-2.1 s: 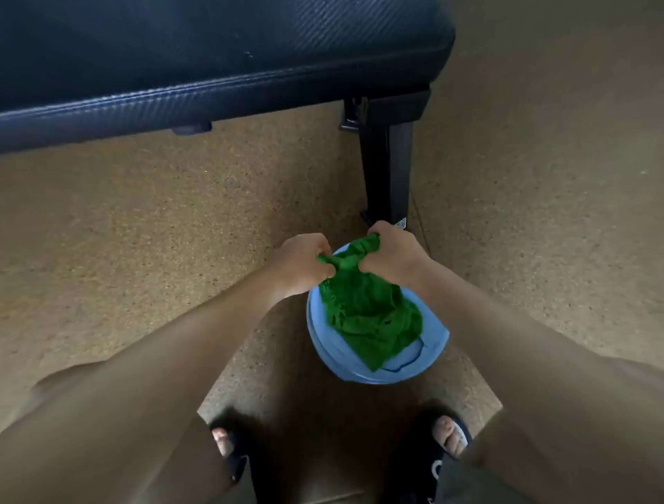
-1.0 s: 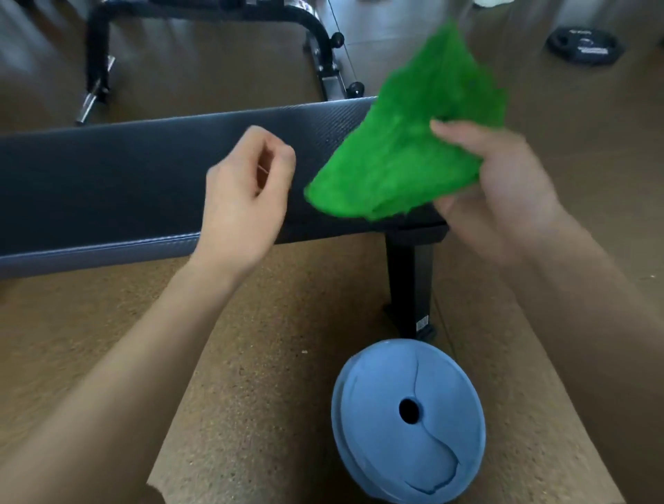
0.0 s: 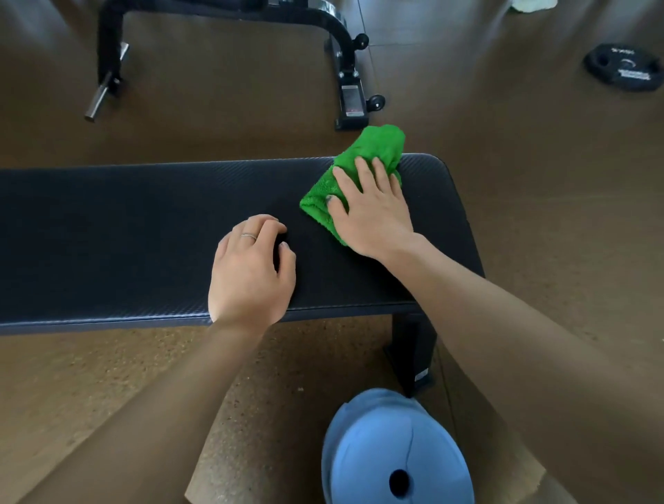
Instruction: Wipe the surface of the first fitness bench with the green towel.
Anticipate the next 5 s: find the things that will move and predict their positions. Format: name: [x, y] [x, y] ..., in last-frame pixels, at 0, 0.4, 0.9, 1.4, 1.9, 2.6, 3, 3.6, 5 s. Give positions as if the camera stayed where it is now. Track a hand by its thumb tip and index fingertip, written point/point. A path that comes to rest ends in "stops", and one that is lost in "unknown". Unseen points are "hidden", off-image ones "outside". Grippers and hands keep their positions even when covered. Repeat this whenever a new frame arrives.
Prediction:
green towel: [355, 179] [340, 217] [354, 211] [365, 213] [375, 211] [407, 178] [422, 186] [431, 191] [359, 170]
right hand: [336, 196]/[340, 167] [329, 236]/[321, 208] [335, 234]/[337, 203] [341, 236]/[340, 200] [360, 230]/[352, 198] [383, 195]/[383, 168] [397, 203]/[398, 175] [409, 207]/[413, 178] [350, 178]/[348, 153]

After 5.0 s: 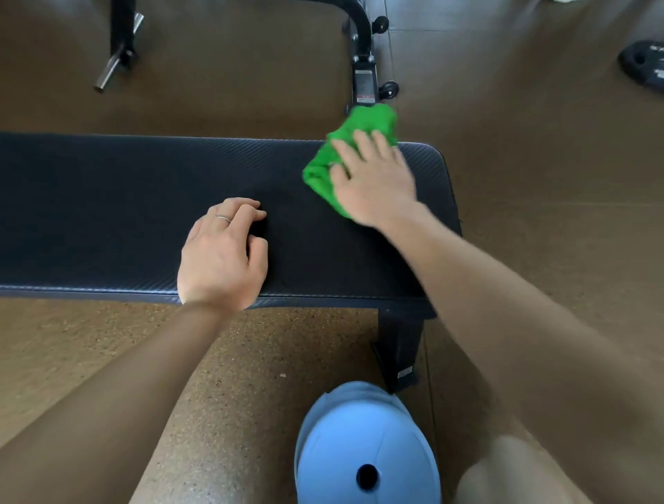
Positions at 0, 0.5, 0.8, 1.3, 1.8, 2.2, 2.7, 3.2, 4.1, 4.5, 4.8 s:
green towel: [351, 156] [328, 181] [364, 209] [331, 233] [313, 237] [223, 232] [201, 225] [205, 188] [286, 155] [207, 185] [295, 166]
left hand: [251, 235]/[258, 222] [251, 232]/[259, 219] [253, 223]/[263, 214] [114, 236]/[120, 224] [111, 239]/[123, 224] [112, 241]/[122, 225] [112, 240]/[122, 224] [109, 243]/[122, 226] stops
right hand: [339, 163]/[341, 137] [313, 200]/[312, 168] [328, 230]/[343, 192] [290, 247]/[315, 213] [283, 246]/[310, 215] [204, 250]/[219, 212] [178, 245]/[191, 207] [175, 206]/[189, 172] [265, 156]/[278, 132] [178, 208]/[189, 175] [265, 182]/[284, 152]

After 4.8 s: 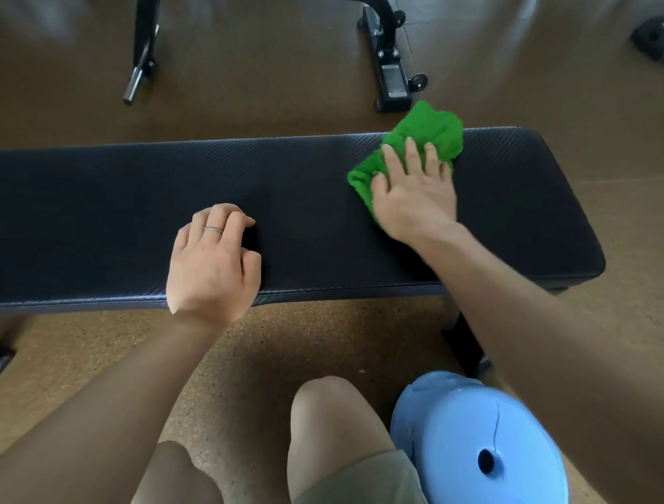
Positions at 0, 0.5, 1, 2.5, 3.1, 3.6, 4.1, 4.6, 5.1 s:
green towel: [407, 158] [367, 182] [288, 243] [185, 165] [196, 160] [211, 198] [187, 239] [174, 235] [110, 249]
left hand: [243, 246]/[244, 228] [242, 243]/[247, 225] [105, 240]/[107, 236] [113, 241]/[120, 236] [114, 242]/[121, 238] [111, 243]/[119, 237] [39, 242]/[47, 231] [39, 245]/[49, 232] outside
right hand: [379, 175]/[389, 145] [349, 200]/[349, 169] [255, 273]/[267, 231] [160, 157]/[168, 134] [165, 167]/[179, 140] [179, 211]/[194, 177] [151, 254]/[171, 213] [141, 251]/[154, 209] [89, 297]/[91, 255]

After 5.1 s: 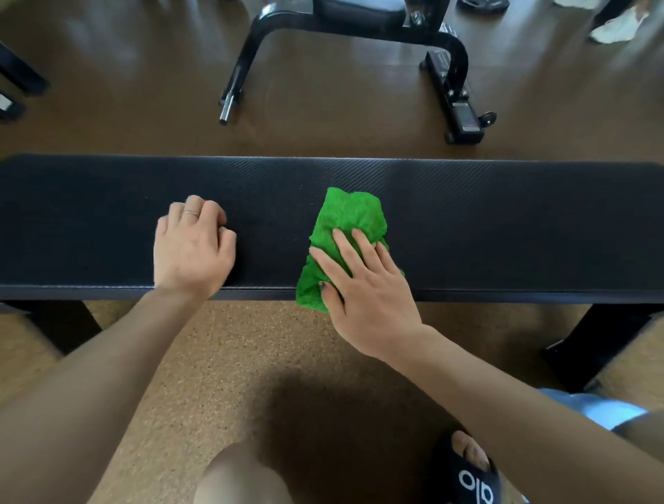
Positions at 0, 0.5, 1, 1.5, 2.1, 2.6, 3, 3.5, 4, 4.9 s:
green towel: [342, 244] [282, 193] [361, 182] [319, 180] [362, 215] [294, 236] [263, 208] [236, 223] [199, 250] [156, 229]
left hand: [221, 226]/[219, 227] [221, 230]/[219, 227] [219, 230]/[217, 230] [217, 231]/[218, 232] [214, 230]/[217, 232] [213, 232]/[218, 234] [210, 228]/[217, 231] [122, 255]/[124, 245] [131, 269]/[126, 257] [73, 242]/[75, 256]
right hand: [327, 284]/[318, 249] [257, 200]/[255, 177] [358, 164]/[359, 148] [308, 183]/[307, 160] [346, 222]/[345, 193] [284, 253]/[274, 224] [245, 218]/[234, 196] [222, 238]/[208, 219] [203, 297]/[177, 265] [133, 244]/[133, 223]

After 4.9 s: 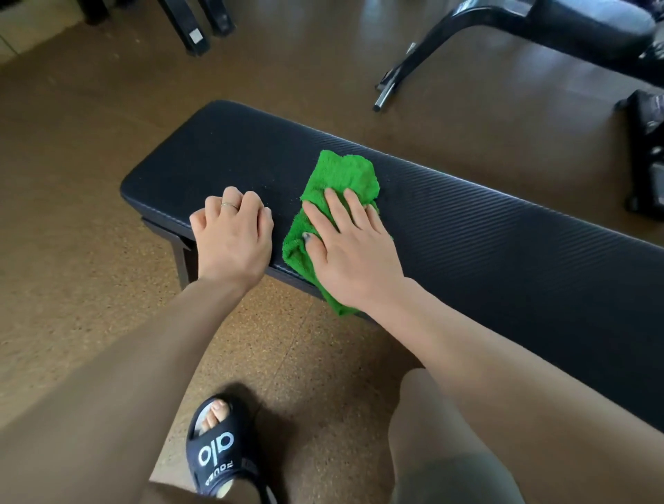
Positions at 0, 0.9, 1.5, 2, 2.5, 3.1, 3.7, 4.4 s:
green towel: [334, 223] [312, 231] [334, 165] [441, 200] [399, 186] [370, 199] [315, 201] [243, 210]
left hand: [257, 207]/[250, 219] [255, 207]/[251, 217] [254, 201]/[252, 215] [256, 202]/[252, 217] [253, 206]/[251, 217] [252, 206]/[254, 216] [249, 210]/[251, 220] [140, 185]/[121, 166]
right hand: [314, 234]/[311, 206] [294, 250]/[290, 218] [310, 162]/[316, 139] [445, 184]/[449, 170] [402, 172]/[404, 152] [353, 210]/[357, 184] [289, 207]/[303, 179] [226, 247]/[233, 211]

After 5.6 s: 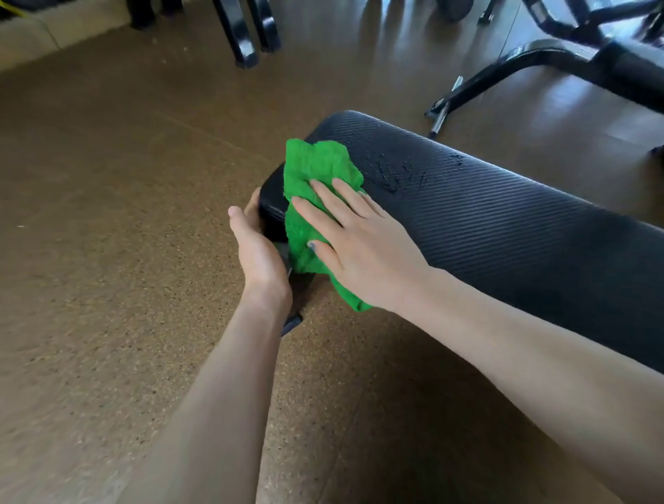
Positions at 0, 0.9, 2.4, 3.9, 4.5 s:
green towel: [323, 213] [352, 136] [415, 164] [398, 152] [358, 138]
left hand: [237, 209]/[268, 189] [266, 201]/[261, 187] stops
right hand: [315, 240]/[304, 198] [349, 123]/[345, 108] [418, 147]/[414, 130] [399, 128]/[410, 129] [353, 120]/[371, 115]

